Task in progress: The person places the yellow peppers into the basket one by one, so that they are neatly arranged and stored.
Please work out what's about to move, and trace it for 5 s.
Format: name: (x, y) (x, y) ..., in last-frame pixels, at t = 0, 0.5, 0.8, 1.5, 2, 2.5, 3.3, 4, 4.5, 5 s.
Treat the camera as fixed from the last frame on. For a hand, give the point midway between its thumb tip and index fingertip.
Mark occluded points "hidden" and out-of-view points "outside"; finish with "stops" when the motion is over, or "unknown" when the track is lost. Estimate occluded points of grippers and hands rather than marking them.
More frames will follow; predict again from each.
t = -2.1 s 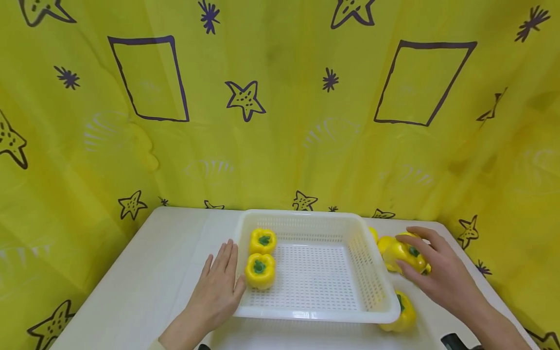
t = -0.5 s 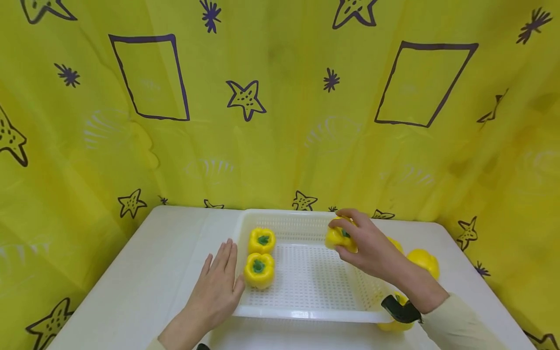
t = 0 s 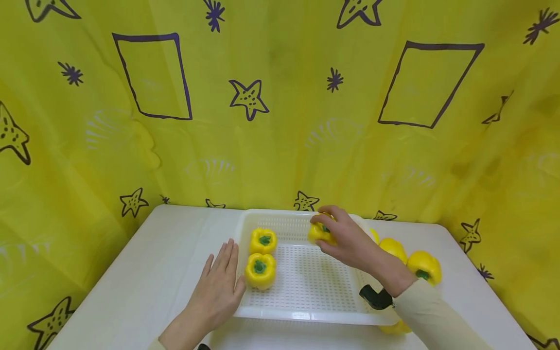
yellow bell pepper: (322, 232) (305, 233) (297, 236) (289, 240) stops
right hand: (319, 234) (303, 233) (296, 237) (285, 240) (288, 237) (288, 238) (307, 236) (336, 244) (364, 252) (385, 259)

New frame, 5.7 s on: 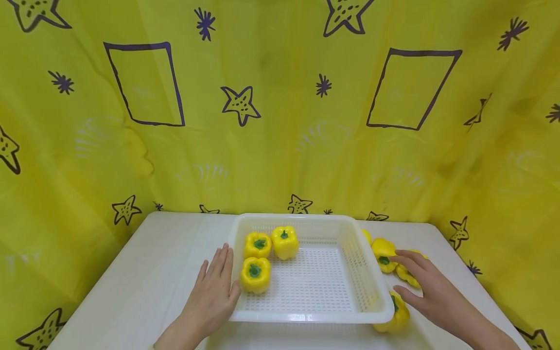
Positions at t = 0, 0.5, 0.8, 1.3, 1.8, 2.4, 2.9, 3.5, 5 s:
yellow bell pepper: (395, 314) (395, 314) (395, 314) (394, 311) (399, 309) (402, 312) (404, 313) (404, 313) (402, 271)
right hand: (395, 275) (395, 292) (391, 304) (384, 310) (387, 309) (392, 313) (397, 312) (397, 312) (400, 273)

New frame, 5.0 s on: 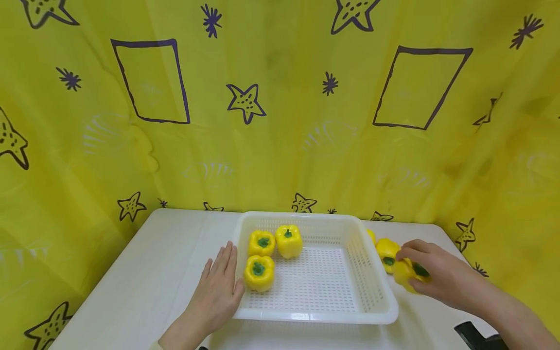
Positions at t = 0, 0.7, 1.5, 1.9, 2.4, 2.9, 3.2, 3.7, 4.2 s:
yellow bell pepper: (411, 273) (385, 253) (341, 258) (319, 260) (305, 265) (295, 269) (290, 268) (288, 270) (287, 272)
right hand: (405, 275) (382, 259) (339, 262) (318, 264) (303, 267) (293, 270) (288, 271) (286, 274) (283, 273)

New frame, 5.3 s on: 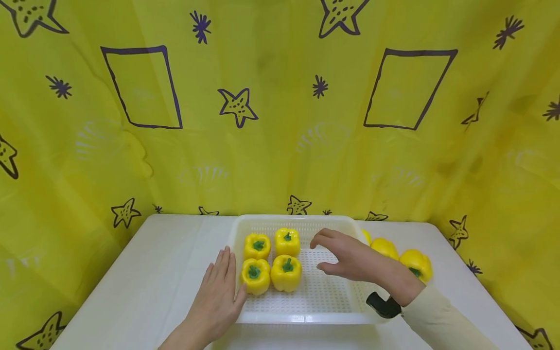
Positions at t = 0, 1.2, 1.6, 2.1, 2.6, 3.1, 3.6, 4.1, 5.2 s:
right hand: (319, 259) (377, 256) (394, 259) (405, 266) (410, 270) (409, 268) (410, 263) (405, 263) (415, 260)

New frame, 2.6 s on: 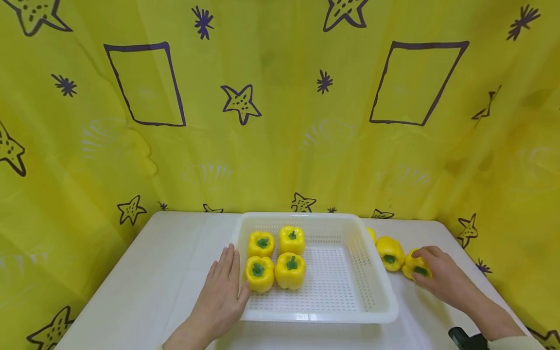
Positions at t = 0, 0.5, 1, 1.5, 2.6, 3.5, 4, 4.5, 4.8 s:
right hand: (417, 270) (416, 267) (416, 263) (412, 262) (422, 260) (423, 265) (419, 265) (418, 261) (417, 257)

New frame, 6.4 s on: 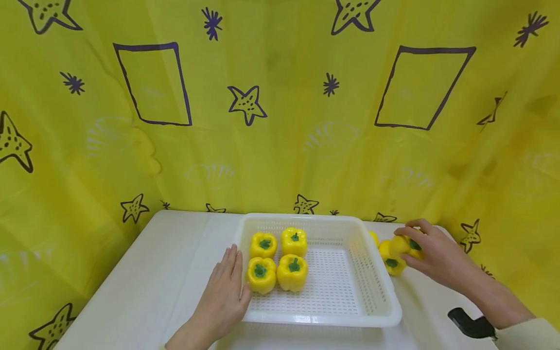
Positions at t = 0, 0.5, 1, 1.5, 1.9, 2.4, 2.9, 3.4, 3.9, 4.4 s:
yellow bell pepper: (406, 248) (392, 236) (373, 231) (353, 235) (345, 238) (337, 239) (333, 241) (330, 242) (325, 244) (323, 245)
right hand: (402, 247) (389, 239) (370, 234) (350, 237) (343, 241) (336, 242) (333, 243) (330, 244) (325, 242) (322, 242)

